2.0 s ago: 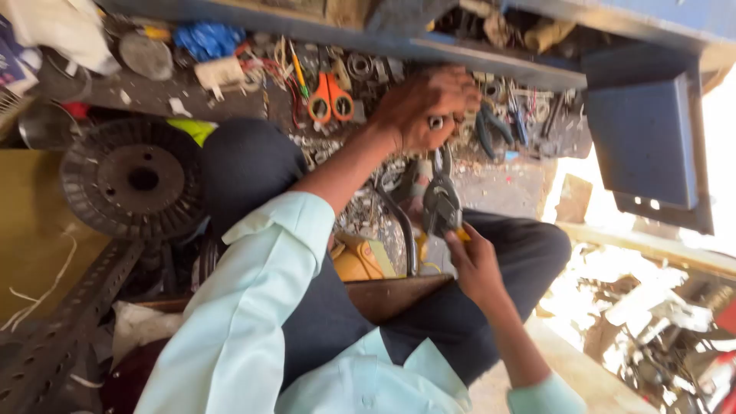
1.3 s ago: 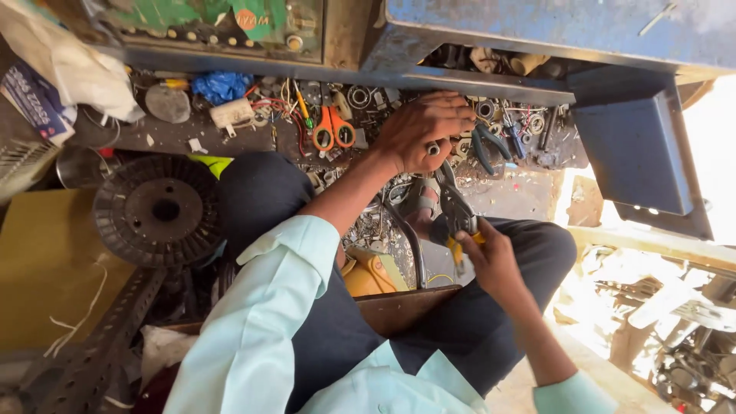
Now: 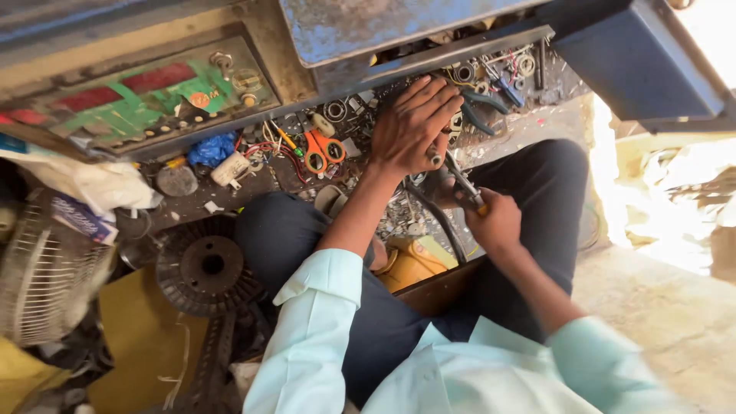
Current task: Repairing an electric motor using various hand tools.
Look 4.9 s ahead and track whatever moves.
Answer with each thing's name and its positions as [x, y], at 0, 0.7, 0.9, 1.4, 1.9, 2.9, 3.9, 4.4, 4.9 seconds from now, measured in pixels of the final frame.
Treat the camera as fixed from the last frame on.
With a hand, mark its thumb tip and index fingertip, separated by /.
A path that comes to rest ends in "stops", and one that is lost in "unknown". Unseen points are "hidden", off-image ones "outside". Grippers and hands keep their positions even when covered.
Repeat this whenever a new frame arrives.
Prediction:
yellow-handled metal snips: [471, 195] [488, 189] [487, 186] [488, 181] [481, 180] [480, 186] [490, 173] [510, 156] [518, 121]
round motor stator with copper windings: [425, 136] [414, 122] [417, 122] [419, 122] [421, 128] [412, 126] [416, 128] [417, 128] [408, 116]
left hand: [440, 130]/[456, 96] [428, 113]/[449, 86] [432, 113]/[453, 88] [434, 112]/[454, 88] [434, 119]/[452, 85] [425, 121]/[448, 98] [433, 127]/[455, 103] [432, 117]/[457, 101] [425, 105]/[435, 99]
right hand: [461, 200]/[477, 202] [483, 206]/[502, 206] [478, 198]/[504, 205] [483, 201]/[489, 191] [466, 201]/[485, 200] [480, 203]/[493, 192] [493, 202]/[483, 197] [504, 176]/[523, 167] [519, 182]/[538, 171]

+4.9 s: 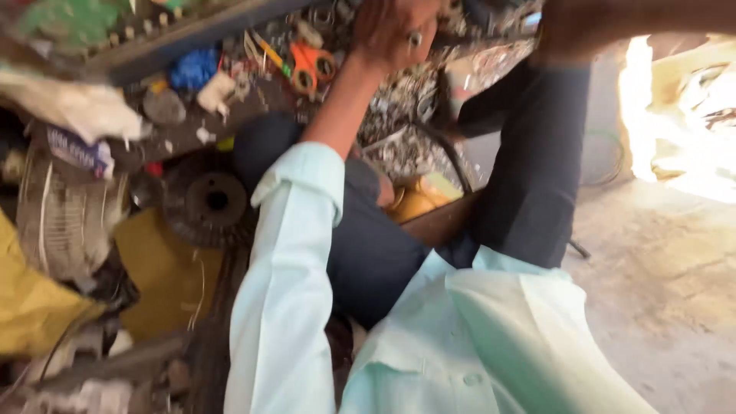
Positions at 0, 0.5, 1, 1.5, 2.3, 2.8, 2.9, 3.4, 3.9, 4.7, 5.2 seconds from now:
yellow-handled metal snips: [531, 32] [513, 87] [517, 35] [507, 78] [496, 143] [493, 135] [491, 132] [487, 117] [497, 116] [505, 117] [526, 108]
round motor stator with copper windings: [408, 31] [416, 47] [423, 45] [416, 44] [416, 41] [416, 52] [416, 52] [423, 51] [426, 46] [432, 47] [428, 53]
left hand: [425, 15]/[439, 11] [438, 38]/[459, 9] [439, 31]/[463, 5] [433, 34]/[459, 12] [442, 18]/outside [433, 49]/[458, 14] [430, 50]/[457, 16] [439, 61]/[461, 22] [442, 53]/[465, 17] [450, 51]/[469, 14] [446, 57]/[469, 26]
right hand: [530, 103]/[553, 92] [510, 106]/[530, 107] [536, 57]/[552, 50] [509, 94]/[527, 94] [491, 170]/[490, 165] [486, 152]/[493, 153] [487, 149]/[494, 151] [488, 134]/[502, 140] [494, 119]/[507, 128] [517, 153]/[497, 129] [521, 135]/[528, 128]

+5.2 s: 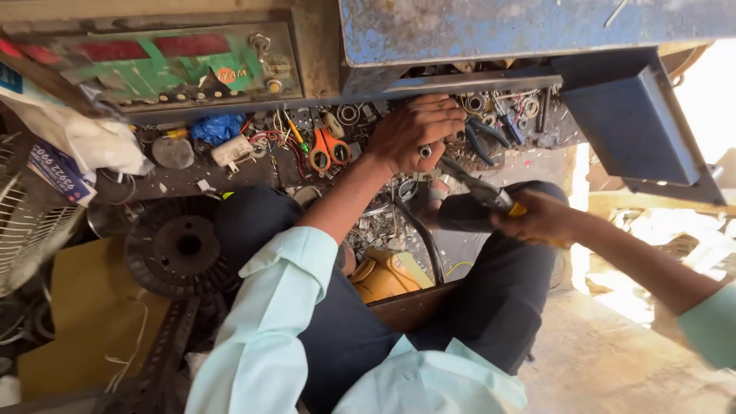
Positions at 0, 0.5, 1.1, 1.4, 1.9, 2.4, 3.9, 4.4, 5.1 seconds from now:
yellow-handled metal snips: [497, 199] [515, 174] [510, 179] [501, 187] [518, 148] [494, 203] [511, 149] [501, 177] [492, 194]
right hand: [491, 223]/[495, 215] [510, 187]/[536, 183] [509, 195]/[539, 200] [495, 206]/[512, 209] [561, 164]/[559, 154] [485, 219]/[499, 223] [545, 169]/[547, 166] [502, 193]/[509, 191] [489, 211]/[496, 196]

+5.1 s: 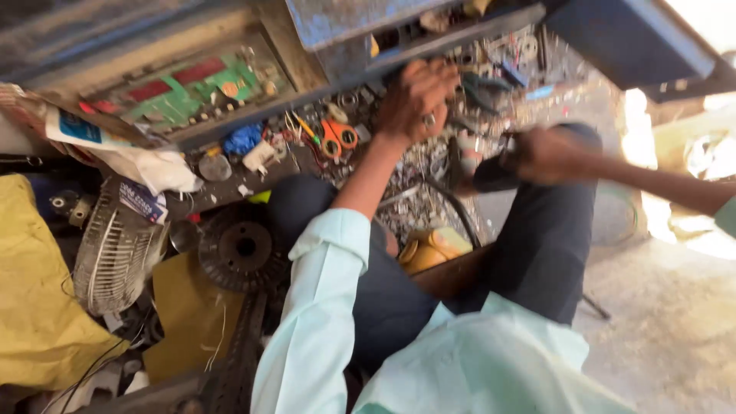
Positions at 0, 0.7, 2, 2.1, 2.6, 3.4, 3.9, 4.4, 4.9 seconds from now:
yellow-handled metal snips: [508, 145] [511, 132] [476, 162] [471, 163] [489, 167] [487, 164] [498, 154] [496, 141] [501, 129]
round motor stator with copper windings: [422, 109] [423, 107] [419, 111] [420, 114] [410, 110] [413, 115] [416, 107] [421, 99] [420, 94]
left hand: [445, 100]/[455, 78] [437, 96]/[456, 80] [454, 105]/[452, 87] [448, 108]/[452, 85] [424, 101]/[443, 80] [434, 104]/[445, 84] [436, 88]/[452, 77] stops
right hand: [506, 163]/[514, 147] [515, 142]/[524, 139] [469, 173]/[478, 171] [466, 172]/[477, 171] [507, 201]/[516, 183] [509, 179]/[510, 168] [523, 171]/[522, 155] [523, 156]/[531, 144] [532, 129]/[538, 122]

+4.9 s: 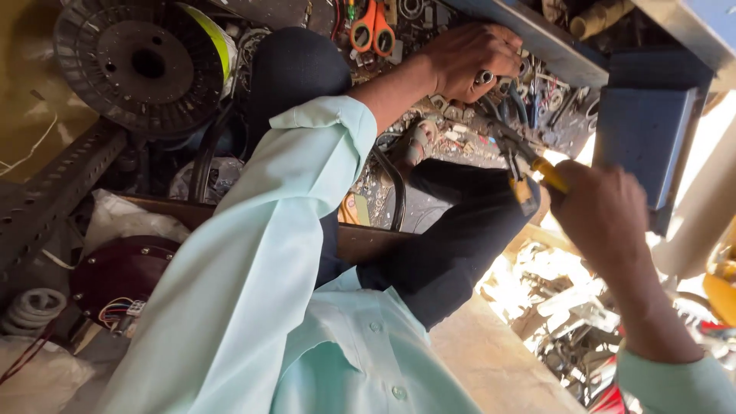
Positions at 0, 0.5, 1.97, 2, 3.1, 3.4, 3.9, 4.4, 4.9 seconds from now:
yellow-handled metal snips: [523, 159] [513, 170] [456, 167] [453, 167] [477, 207] [467, 202] [449, 203] [449, 197] [453, 188]
round motor stator with copper windings: [476, 71] [480, 78] [469, 81] [468, 80] [511, 96] [511, 96] [473, 84] [465, 88] [460, 84]
left hand: [491, 77]/[510, 73] [499, 87]/[514, 80] [481, 87]/[503, 87] [478, 88]/[501, 88] [419, 114]/[435, 62] [424, 110]/[443, 65] [461, 103]/[509, 75] [467, 109]/[506, 85] [466, 100]/[498, 82]
right hand: [548, 177]/[553, 175] [520, 189]/[531, 190] [470, 195]/[462, 201] [462, 197]/[452, 206] [449, 244]/[459, 213] [440, 240]/[453, 208] [429, 246]/[434, 220] [440, 248]/[438, 217] [449, 241]/[445, 209]

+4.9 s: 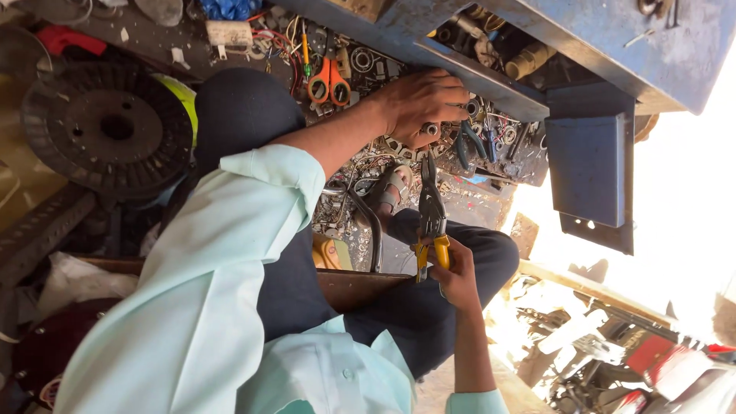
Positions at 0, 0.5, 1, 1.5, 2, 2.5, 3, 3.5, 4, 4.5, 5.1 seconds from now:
yellow-handled metal snips: [431, 219] [436, 206] [439, 202] [434, 200] [430, 202] [440, 196] [444, 205] [463, 201] [480, 190] [454, 207] [454, 202]
right hand: [433, 273]/[425, 241] [441, 258]/[431, 230] [440, 221]/[447, 217] [434, 215]/[444, 217] [428, 215]/[424, 219] [443, 206]/[455, 211] [440, 233]/[428, 216] [449, 213]/[467, 222] [479, 204]/[501, 215] [441, 223]/[456, 231] [443, 218]/[453, 225]

